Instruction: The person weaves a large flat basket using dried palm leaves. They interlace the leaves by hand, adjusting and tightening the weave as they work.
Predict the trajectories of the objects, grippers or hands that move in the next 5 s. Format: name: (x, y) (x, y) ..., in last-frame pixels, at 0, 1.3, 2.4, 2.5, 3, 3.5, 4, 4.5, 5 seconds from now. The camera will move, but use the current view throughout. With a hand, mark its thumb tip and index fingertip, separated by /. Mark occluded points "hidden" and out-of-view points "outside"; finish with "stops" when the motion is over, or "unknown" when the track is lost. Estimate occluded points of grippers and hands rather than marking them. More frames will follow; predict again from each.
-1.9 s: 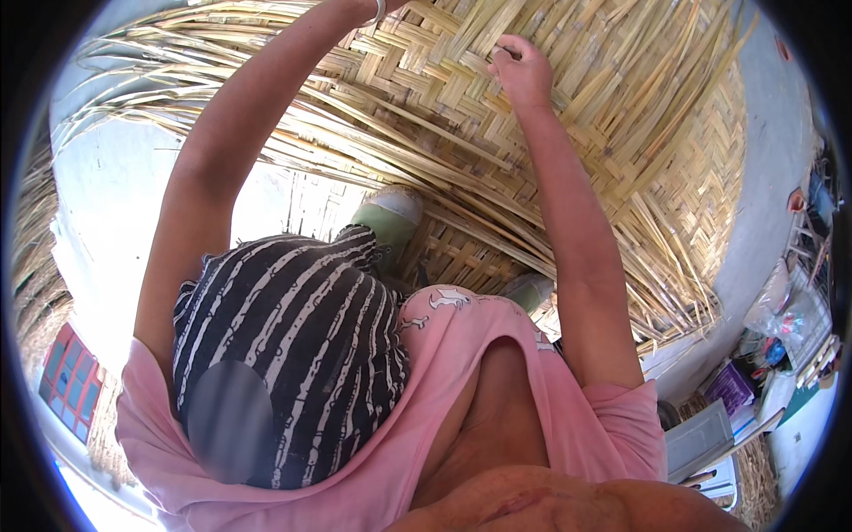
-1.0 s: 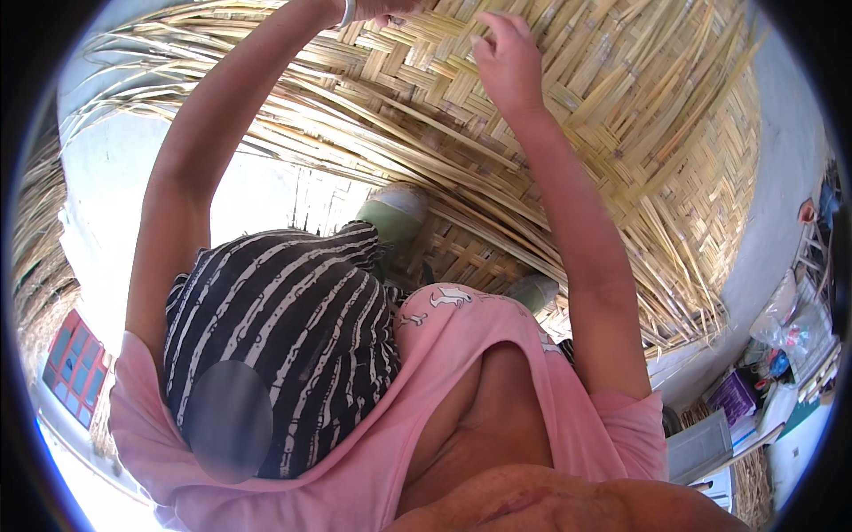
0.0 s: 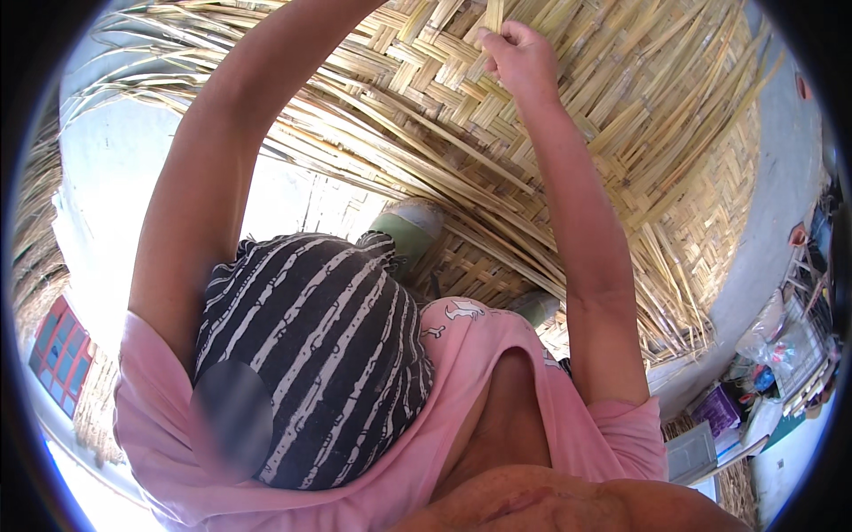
dried palm leaf strip: hidden hidden (440, 102) (443, 84) (438, 97) (434, 111) (435, 130) (452, 150) (469, 153)
left hand: (435, 5)/(469, 5) (428, 15)/(433, 9) (460, 107)/(463, 110) (463, 95)/(468, 90) (442, 106)/(458, 100) (433, 123)/(457, 115) (440, 146)/(460, 138) (456, 136)/(454, 137) (450, 104)/(436, 107)
right hand: (476, 32)/(481, 46) (486, 78)/(486, 53) (474, 128)/(472, 130) (480, 126)/(472, 130) (481, 142)/(473, 148) (471, 163)/(461, 170) (465, 159)/(463, 161) (476, 204)/(483, 201) (525, 251)/(532, 248)

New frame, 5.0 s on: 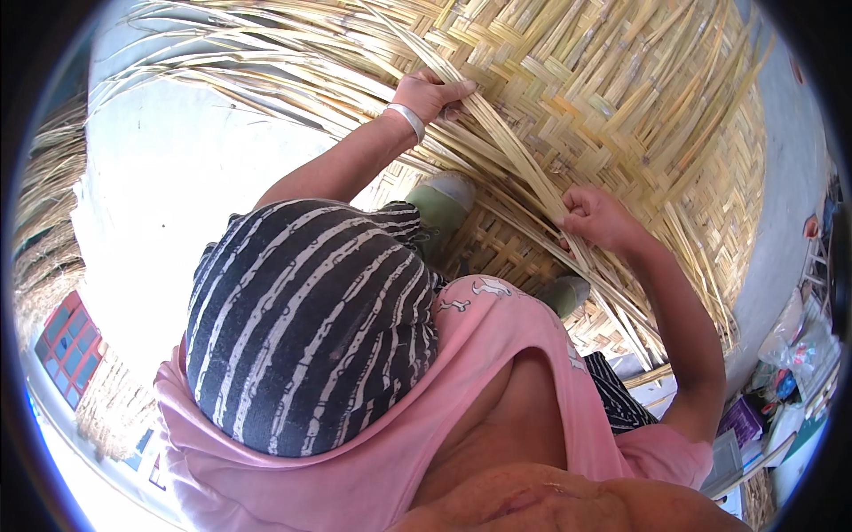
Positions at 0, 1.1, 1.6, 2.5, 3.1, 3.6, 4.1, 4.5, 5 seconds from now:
dried palm leaf strip: (495, 128) (479, 25) outside hidden hidden hidden (529, 0) (508, 20) (503, 28)
left hand: (475, 84)/(462, 89) (444, 12)/outside outside outside outside outside outside outside outside
right hand: (556, 222)/(562, 220) (528, 92)/(523, 86) (516, 23)/(513, 19) outside outside outside (545, 4)/(545, 1) (522, 22)/(527, 28) (512, 29)/(521, 40)

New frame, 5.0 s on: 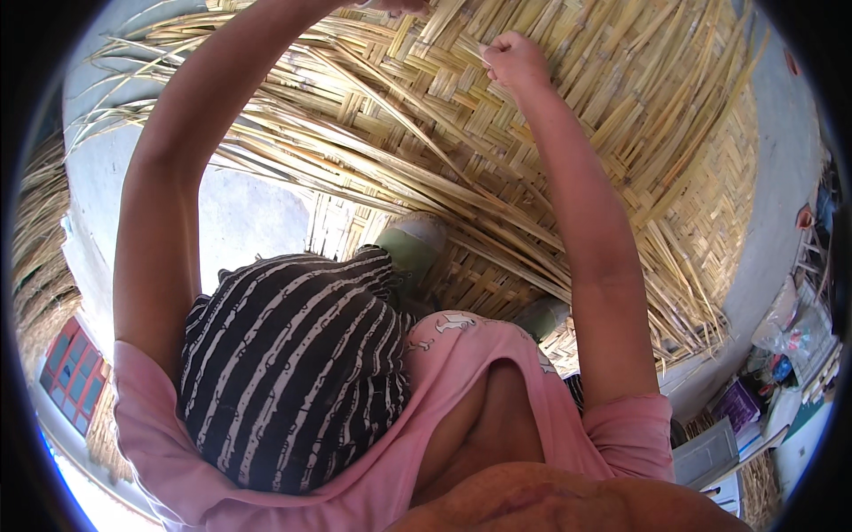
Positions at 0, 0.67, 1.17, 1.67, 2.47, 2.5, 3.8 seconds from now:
dried palm leaf strip: (466, 47) (454, 50) (480, 62) (480, 62) hidden hidden hidden
left hand: (418, 11)/(412, 10) (397, 32)/(392, 20) (458, 78)/(477, 48) (454, 89)/(475, 55) (457, 91)/(472, 56) (457, 91)/(470, 55) (404, 62)/(408, 30)
right hand: (476, 47)/(486, 57) (477, 55)/(482, 57) (519, 39)/(525, 35) (513, 41)/(508, 38) (497, 43)/(523, 30) (495, 42)/(523, 29) (643, 373)/(652, 367)

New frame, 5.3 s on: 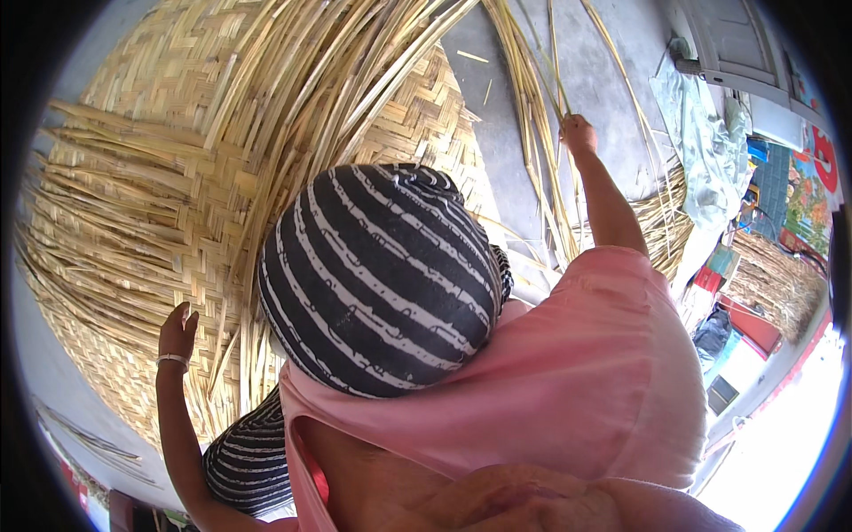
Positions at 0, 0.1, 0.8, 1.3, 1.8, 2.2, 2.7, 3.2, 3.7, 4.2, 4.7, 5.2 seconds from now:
dried palm leaf strip: hidden hidden hidden hidden (533, 92) (396, 75) (139, 273) (163, 200) (125, 212) (134, 297) (155, 369) (170, 359)
left hand: (193, 315)/(186, 303) (193, 319)/(185, 307) (196, 326)/(189, 315) (192, 332)/(188, 326) (199, 330)/(192, 318) (187, 264)/(189, 252) (62, 319)/(66, 266) (96, 421)/(92, 410) (182, 438)/(182, 434) (186, 384)/(185, 383) (157, 394)/(151, 388) (165, 377)/(170, 375)
right hand: (562, 115)/(560, 121) (567, 112)/(563, 119) (521, 103)/(528, 101) (544, 120)/(552, 115) (535, 104)/(532, 112) (370, 39)/(374, 42) (169, 294)/(172, 278) (306, 117)/(309, 113) unknown

